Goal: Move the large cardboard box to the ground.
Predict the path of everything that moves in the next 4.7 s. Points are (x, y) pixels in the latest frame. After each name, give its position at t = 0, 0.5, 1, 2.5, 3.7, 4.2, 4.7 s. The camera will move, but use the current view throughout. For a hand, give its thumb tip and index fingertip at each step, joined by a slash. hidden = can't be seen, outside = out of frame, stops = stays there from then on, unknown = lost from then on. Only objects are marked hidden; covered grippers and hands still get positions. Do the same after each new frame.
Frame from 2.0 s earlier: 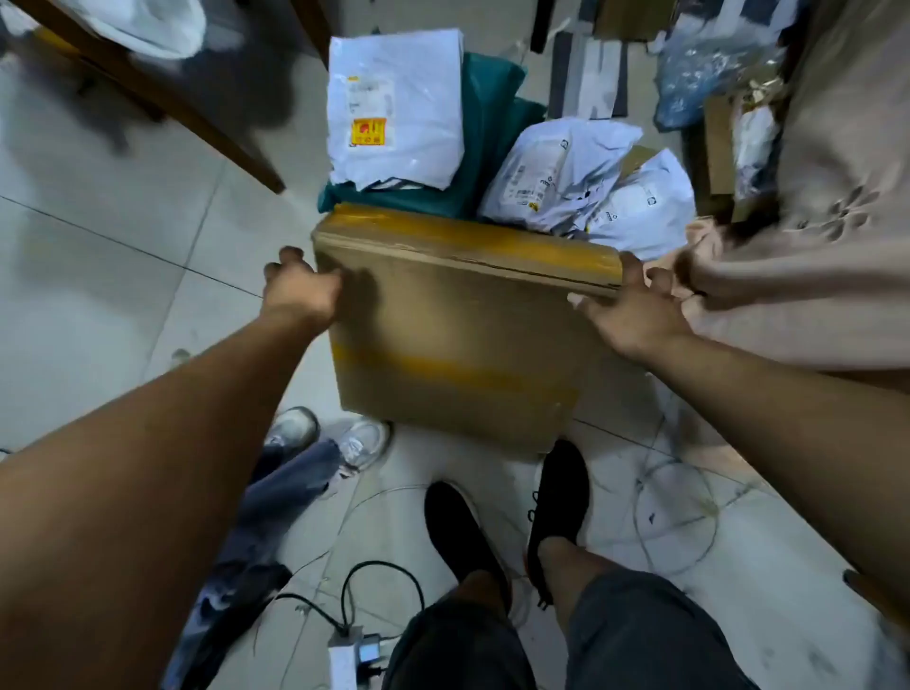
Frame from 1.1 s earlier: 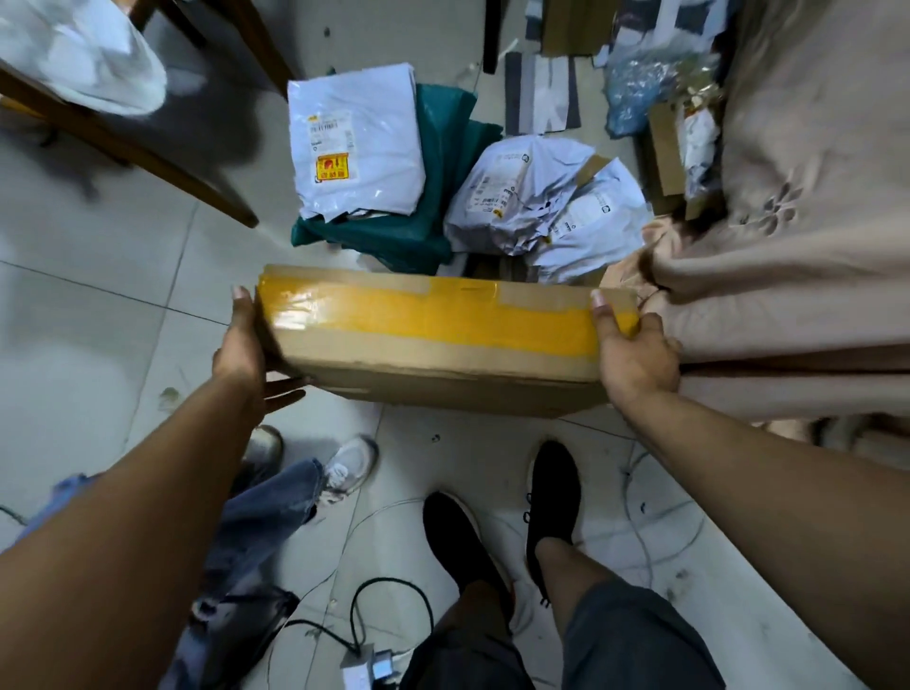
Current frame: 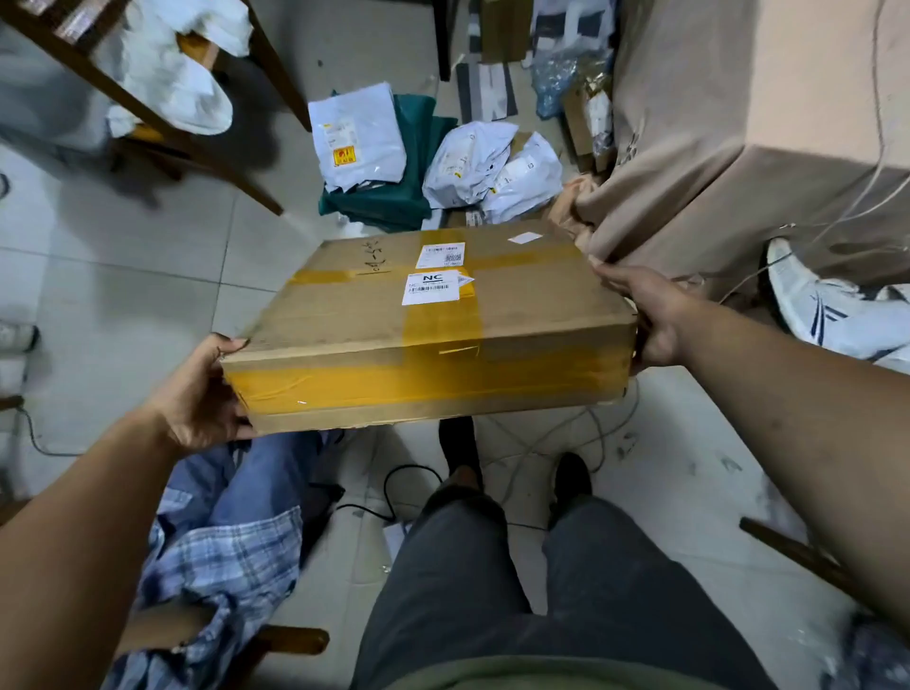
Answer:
large cardboard box with yellow tape: (434, 324) (531, 424) (566, 543) outside outside outside outside
left hand: (248, 347)/(254, 369) (342, 446)/(339, 461) (358, 551)/(337, 514) outside outside outside outside
right hand: (583, 264)/(579, 299) (656, 360)/(646, 329) (673, 454)/(701, 359) outside outside unknown

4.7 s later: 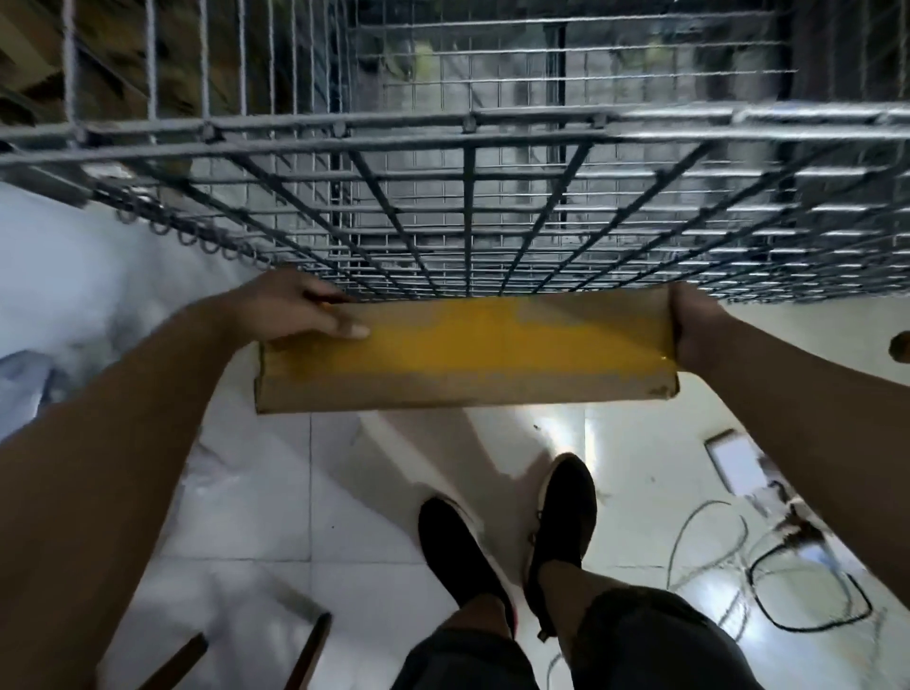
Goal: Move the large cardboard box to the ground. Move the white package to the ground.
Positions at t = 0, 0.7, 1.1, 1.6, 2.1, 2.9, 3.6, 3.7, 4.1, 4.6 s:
large cardboard box with yellow tape: (466, 350) (474, 368) (473, 469) stops
left hand: (374, 337)/(364, 312) (451, 406)/(418, 350) (524, 426)/(511, 353) unknown
right hand: (642, 296)/(624, 297) (600, 384)/(619, 344) (585, 422)/(590, 374) unknown

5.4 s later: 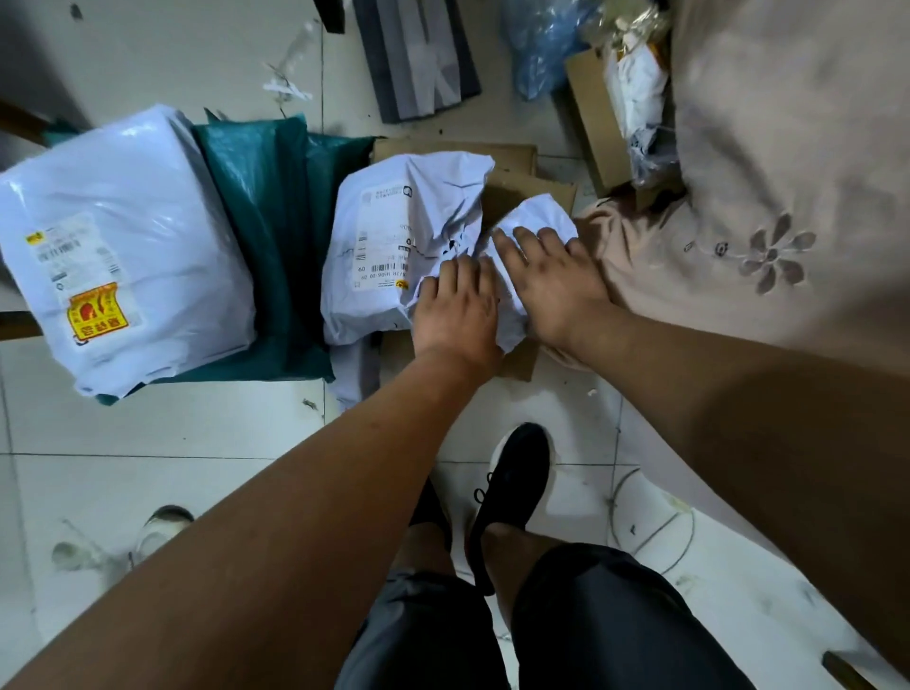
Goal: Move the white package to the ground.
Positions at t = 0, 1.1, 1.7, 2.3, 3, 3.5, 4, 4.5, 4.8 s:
small crumpled white package: (523, 256) (538, 357) (547, 388) outside hidden outside outside outside outside
left hand: (501, 338)/(477, 255) (517, 396)/(494, 308) (513, 451)/(509, 329) outside unknown
right hand: (529, 313)/(504, 231) (600, 384)/(557, 310) (631, 451)/(609, 331) outside unknown

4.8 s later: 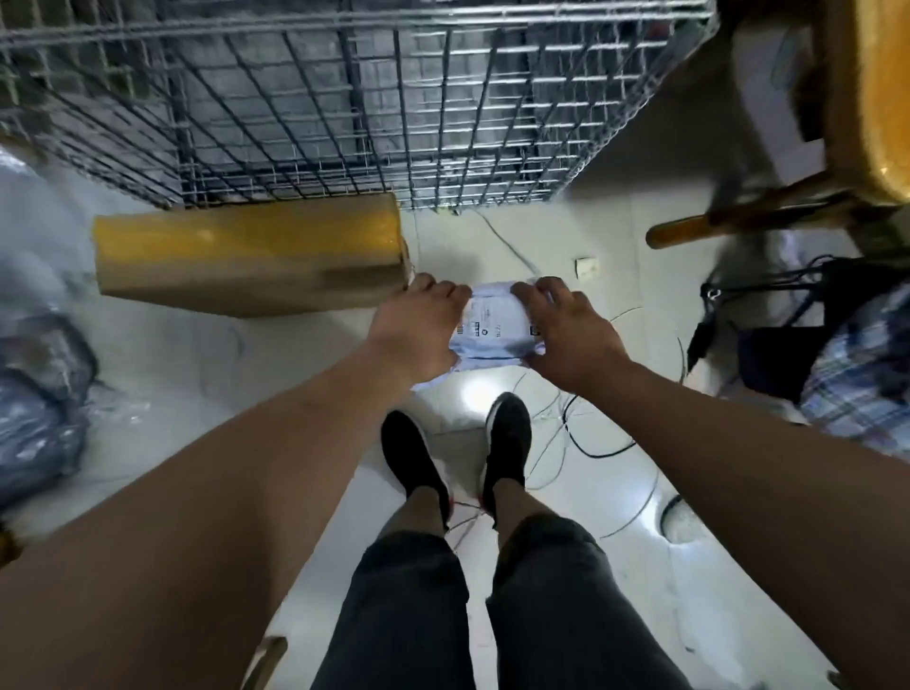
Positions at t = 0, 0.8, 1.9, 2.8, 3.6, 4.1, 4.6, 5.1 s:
small crumpled white package: (492, 327) (245, 377) (187, 354) hidden hidden hidden hidden hidden
left hand: (454, 352)/(460, 291) (212, 404)/(212, 357) (163, 382)/(144, 337) outside outside outside outside outside
right hand: (525, 357)/(519, 290) (277, 399)/(263, 351) (203, 372)/(181, 330) outside outside outside outside outside

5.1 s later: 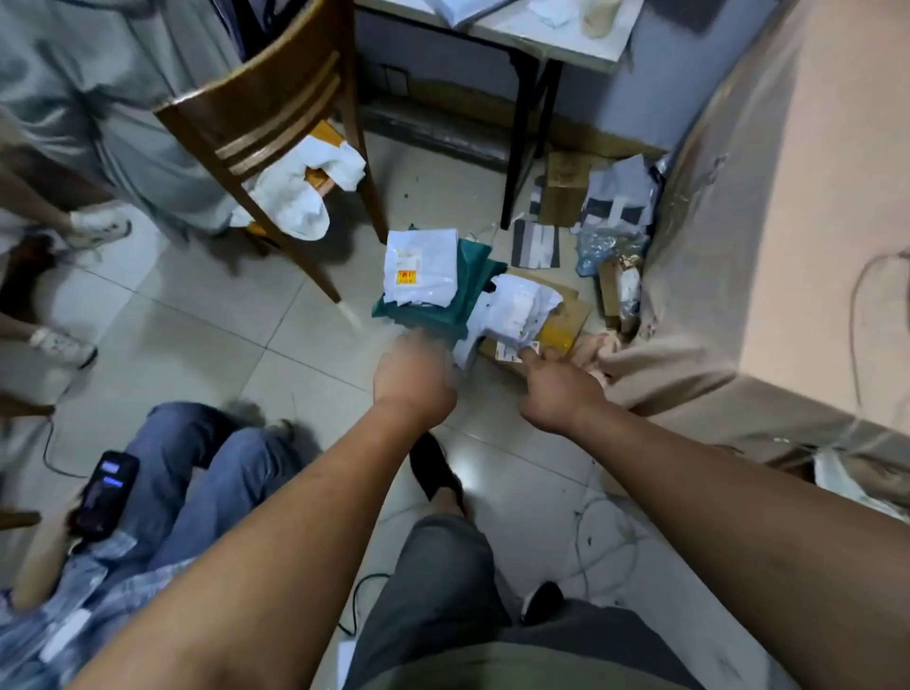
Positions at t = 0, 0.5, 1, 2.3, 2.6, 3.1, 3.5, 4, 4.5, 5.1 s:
flat white package with yellow sticker: (421, 266) (421, 266) (422, 262) (427, 211) (458, 203) (561, 301) (641, 491) outside outside outside
left hand: (452, 385)/(441, 340) (411, 261)/(404, 234) (409, 261)/(392, 241) (422, 225)/(403, 179) (443, 212)/(441, 154) (529, 308)/(574, 252) (604, 497)/(675, 454) outside outside outside
right hand: (528, 398)/(525, 358) (460, 255)/(461, 221) (438, 260)/(441, 224) (436, 220)/(449, 168) (459, 218)/(496, 156) (535, 324)/(627, 289) (606, 528)/(724, 537) outside outside outside

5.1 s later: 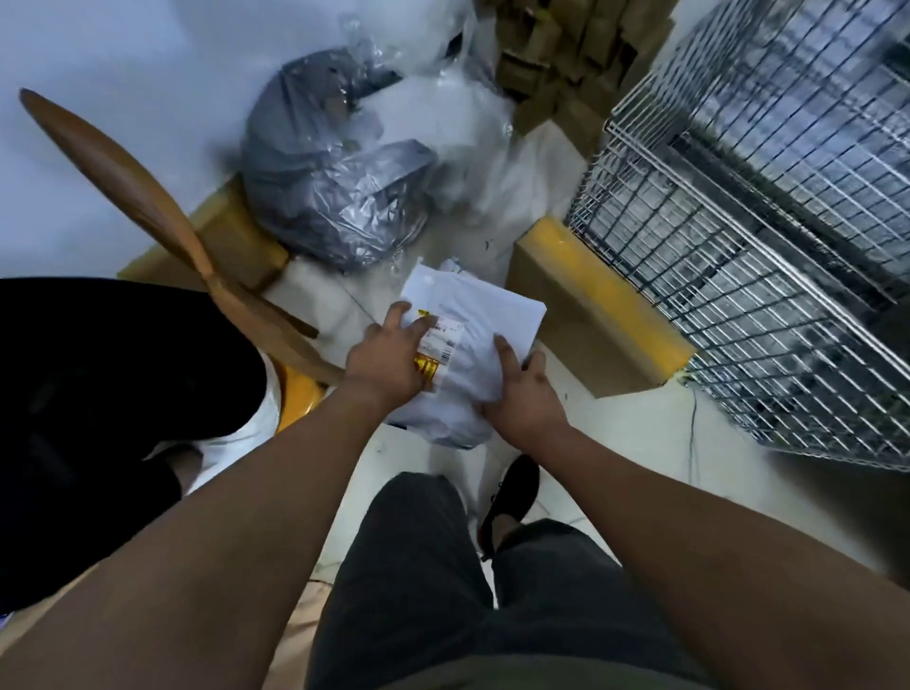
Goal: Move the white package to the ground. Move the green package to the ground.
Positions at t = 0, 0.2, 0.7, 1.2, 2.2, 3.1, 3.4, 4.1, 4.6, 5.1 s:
flat white package with yellow sticker: (462, 356) (455, 318) (427, 310) (424, 323) (423, 280) hidden hidden hidden hidden hidden
left hand: (431, 384)/(432, 318) (424, 344)/(428, 288) (428, 338)/(406, 315) (435, 342)/(408, 331) (464, 293)/(466, 289) outside outside outside outside outside
right hand: (477, 403)/(501, 334) (464, 369)/(488, 309) (452, 327)/(448, 298) (444, 331)/(437, 310) (477, 287)/(483, 269) outside outside outside outside outside

